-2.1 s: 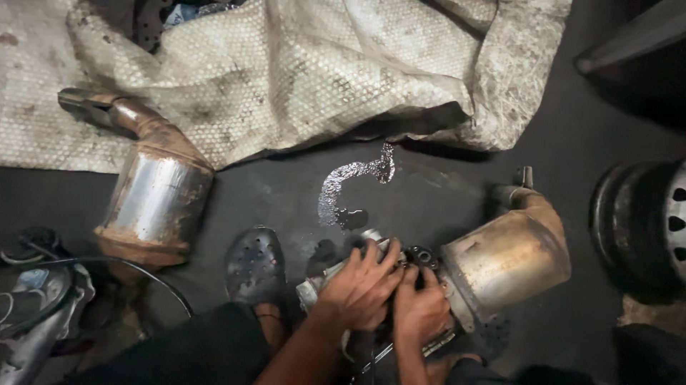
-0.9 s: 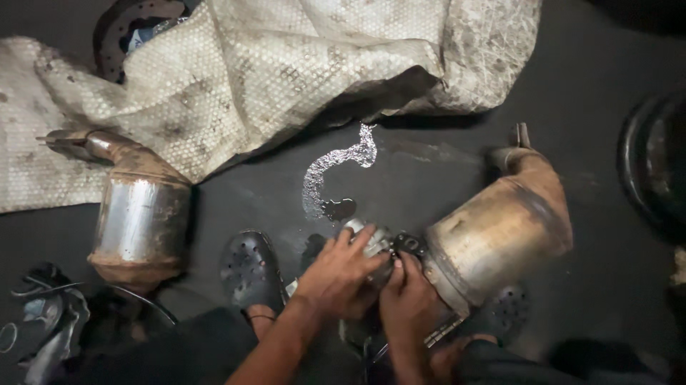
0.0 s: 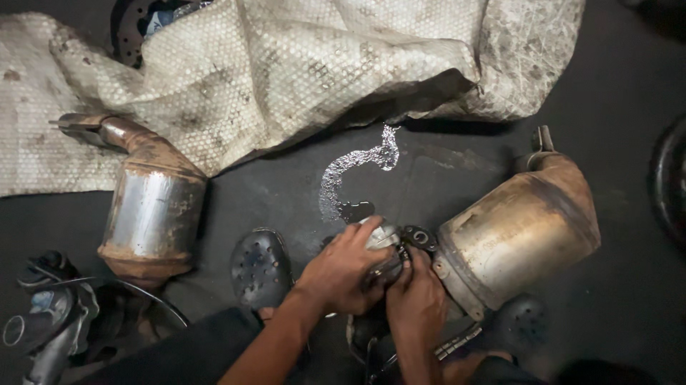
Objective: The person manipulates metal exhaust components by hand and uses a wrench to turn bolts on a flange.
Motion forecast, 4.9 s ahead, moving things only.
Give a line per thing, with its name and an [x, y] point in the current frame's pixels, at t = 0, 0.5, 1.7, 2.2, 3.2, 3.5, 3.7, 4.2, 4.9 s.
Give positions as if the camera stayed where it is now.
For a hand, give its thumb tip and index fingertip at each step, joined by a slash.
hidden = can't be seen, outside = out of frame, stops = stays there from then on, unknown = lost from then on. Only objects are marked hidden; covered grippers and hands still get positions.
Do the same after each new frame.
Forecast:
tan catalytic converter with attached turbocharger: [487, 246] [485, 244] [486, 243] [481, 242] [475, 238] [479, 242] [479, 239] [482, 235] [476, 239]
left hand: [374, 289]/[391, 257] [372, 293]/[397, 255] [375, 290]/[393, 248] [372, 289]/[389, 249] [374, 280]/[385, 250] [374, 290]/[390, 256] [379, 284]/[394, 245] [373, 287]/[387, 242] [375, 287]/[386, 247]
right hand: [407, 263]/[412, 244] [407, 265]/[410, 245] [406, 253]/[408, 243] [402, 254]/[410, 242] [391, 255]/[403, 235] [398, 264]/[404, 236] [397, 267]/[406, 240] [402, 265]/[408, 237] [385, 276]/[404, 243]

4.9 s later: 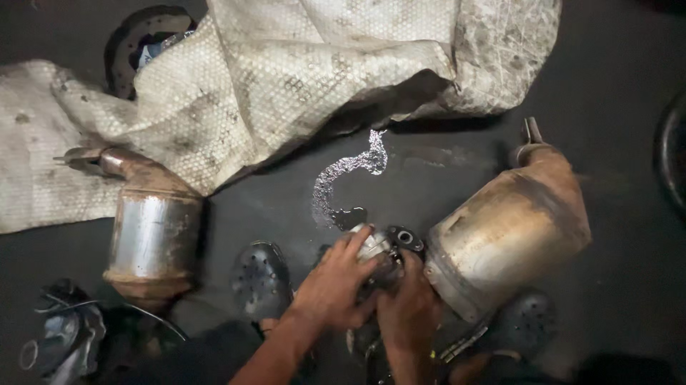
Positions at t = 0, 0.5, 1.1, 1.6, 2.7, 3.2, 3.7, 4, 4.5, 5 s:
tan catalytic converter with attached turbocharger: [478, 246] [482, 249] [480, 251] [503, 248] [480, 245] [483, 244] [484, 248] [484, 248] [481, 249] [487, 250]
left hand: [374, 302]/[383, 260] [385, 256]/[394, 240] [377, 271]/[395, 251] [379, 265]/[392, 251] [375, 265]/[402, 248] [380, 269]/[401, 244] [388, 273]/[399, 258] [384, 274]/[391, 264] [382, 275]/[392, 260] [390, 280]/[394, 268]
right hand: [388, 288]/[405, 253] [396, 285]/[406, 257] [404, 272]/[416, 254] [449, 248]/[460, 224] [396, 280]/[410, 248] [392, 273]/[404, 255] [399, 277]/[410, 257] [395, 277]/[412, 257] [394, 277]/[404, 256] [398, 290]/[411, 264]

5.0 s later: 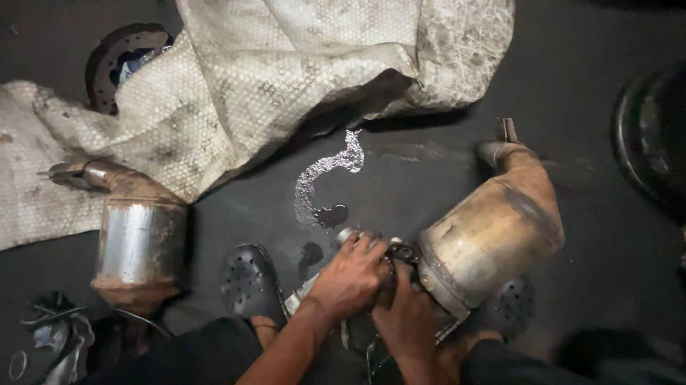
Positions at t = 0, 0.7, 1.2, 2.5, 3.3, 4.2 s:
tan catalytic converter with attached turbocharger: [466, 243] [464, 245] [464, 244] [461, 253] [464, 250] [450, 252]
left hand: [375, 277]/[379, 265] [374, 268]/[382, 240] [378, 264]/[381, 241] [391, 281]/[393, 264] [377, 265]/[390, 242] [361, 264]/[370, 246]
right hand: [384, 286]/[396, 260] [383, 287]/[394, 254] [393, 260]/[391, 266] [395, 268]/[396, 282] [392, 268]/[390, 271] [386, 262]/[398, 268]

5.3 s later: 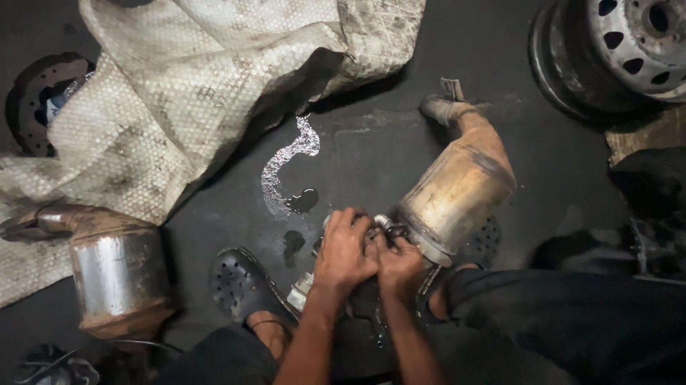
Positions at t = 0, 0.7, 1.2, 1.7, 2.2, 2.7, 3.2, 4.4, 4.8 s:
left hand: [369, 244]/[370, 226] [365, 244]/[367, 224] [365, 239]/[367, 220] [363, 236]/[363, 219] [358, 225]/[363, 212] [353, 231]/[361, 220] [368, 240]/[364, 234] [349, 254]/[361, 232] [350, 260]/[356, 229]
right hand: [376, 234]/[382, 245] [377, 239]/[388, 240] [383, 238]/[388, 238] [381, 237]/[385, 240] [382, 239]/[380, 237] [377, 236]/[375, 233] [379, 236]/[379, 228] [373, 237]/[374, 216] [375, 245]/[373, 218]

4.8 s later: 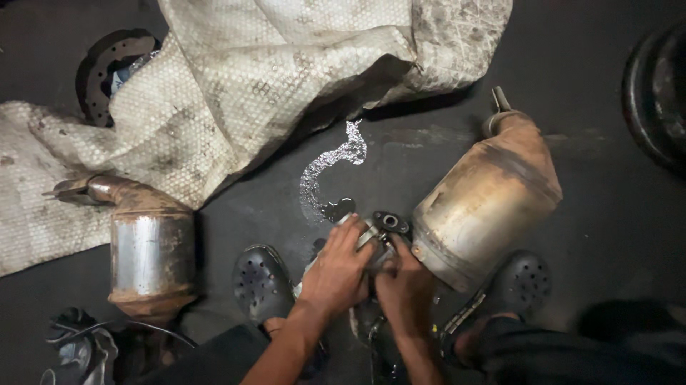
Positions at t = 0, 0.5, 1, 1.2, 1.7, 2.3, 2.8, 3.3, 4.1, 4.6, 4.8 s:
left hand: [362, 272]/[374, 240] [366, 271]/[376, 239] [370, 269]/[381, 233] [371, 266]/[380, 238] [364, 258]/[375, 237] [362, 266]/[376, 246] [369, 268]/[380, 241] [368, 268]/[376, 246] [370, 270]/[381, 244] stops

